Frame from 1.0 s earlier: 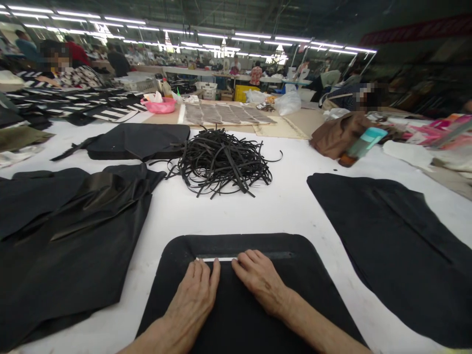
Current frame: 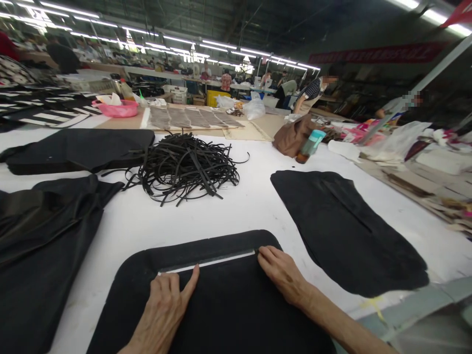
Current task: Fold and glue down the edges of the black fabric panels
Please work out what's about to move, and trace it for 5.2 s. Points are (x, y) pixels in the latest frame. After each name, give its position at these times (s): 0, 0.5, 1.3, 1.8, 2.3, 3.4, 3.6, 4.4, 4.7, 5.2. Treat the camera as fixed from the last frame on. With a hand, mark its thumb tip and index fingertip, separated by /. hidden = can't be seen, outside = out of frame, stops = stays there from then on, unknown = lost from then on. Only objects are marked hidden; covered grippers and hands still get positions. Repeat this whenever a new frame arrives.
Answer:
black fabric panel with slot: (214, 305) (214, 307) (200, 310) (195, 310) (196, 303) (202, 299) (202, 300) (204, 294) (202, 296) (198, 298)
left hand: (167, 291)/(198, 265) (154, 301)/(176, 276) (137, 297)/(161, 276) (139, 279)/(153, 282) (133, 271)/(141, 261) (161, 261)/(165, 265) (160, 260)/(166, 263) (164, 257)/(168, 259) (163, 257)/(167, 255) (163, 257)/(166, 261)
right hand: (267, 263)/(258, 262) (269, 265)/(252, 255) (182, 285)/(168, 280) (186, 272)/(181, 277) (189, 259)/(181, 263) (176, 255)/(178, 258) (181, 261)/(180, 258) (239, 244)/(234, 246) stops

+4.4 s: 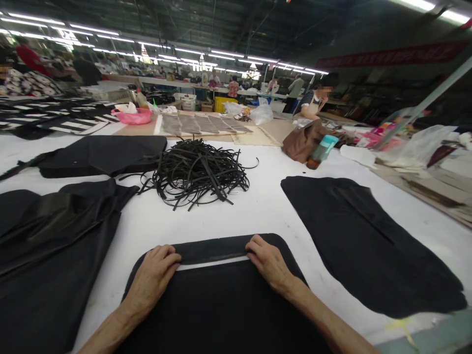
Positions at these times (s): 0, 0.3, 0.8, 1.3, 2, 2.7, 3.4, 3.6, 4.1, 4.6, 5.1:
left hand: (178, 262)/(181, 264) (178, 262)/(181, 260) (177, 262)/(180, 266) (178, 258)/(180, 264) (176, 256)/(177, 263) (182, 274)/(191, 264) (191, 280)/(210, 255) (203, 275)/(212, 259) (217, 268)/(240, 253) (197, 275)/(211, 257) (155, 283)/(171, 266)

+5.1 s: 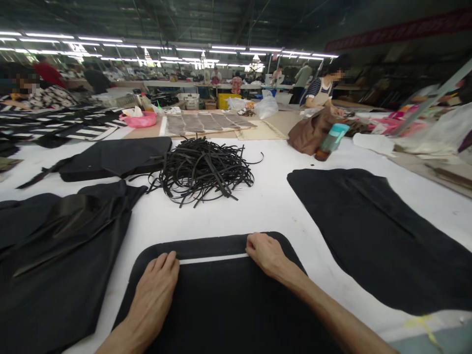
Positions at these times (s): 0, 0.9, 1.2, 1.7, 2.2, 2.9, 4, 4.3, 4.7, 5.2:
black fabric panel with slot: (218, 300) (218, 298) (219, 298) (218, 296) (219, 295) (217, 296) (245, 288) (243, 287) (245, 284) (243, 288)
left hand: (164, 276)/(180, 260) (223, 269)/(238, 252) (224, 268)/(238, 252) (224, 269)/(238, 253) (238, 262)/(253, 248) (230, 265)/(243, 251) (218, 297)/(218, 261) (221, 301)/(219, 260) unknown
right hand: (254, 247)/(252, 251) (259, 250)/(255, 246) (260, 248)/(262, 252) (261, 244)/(263, 247) (261, 247)/(265, 244) (263, 245)/(268, 246) (271, 241)/(268, 241) (219, 243)/(216, 245) (213, 241)/(215, 242) (210, 243)/(216, 244)

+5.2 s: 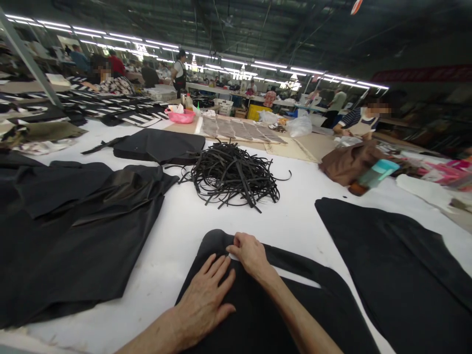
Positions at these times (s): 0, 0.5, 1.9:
left hand: (230, 312)/(238, 272) (228, 312)/(237, 275) (225, 288)/(228, 249)
right hand: (230, 248)/(236, 250) (246, 226)/(244, 231) (276, 286)/(277, 259)

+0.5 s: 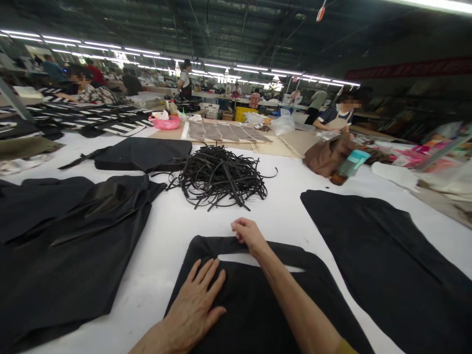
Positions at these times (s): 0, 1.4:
black fabric panel with slot: (254, 305) (243, 300)
left hand: (221, 312)/(228, 274) (217, 288)/(218, 250)
right hand: (234, 226)/(234, 230) (266, 280)/(266, 253)

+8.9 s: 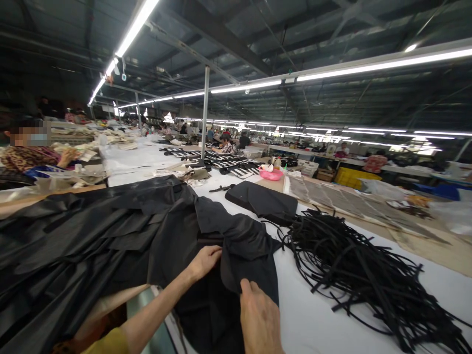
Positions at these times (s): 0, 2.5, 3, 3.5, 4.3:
glossy black fabric panel: (225, 270) outside hidden hidden outside
left hand: (226, 254)/(227, 256) outside/(329, 323) outside (347, 347)/outside (332, 326)/(318, 332)

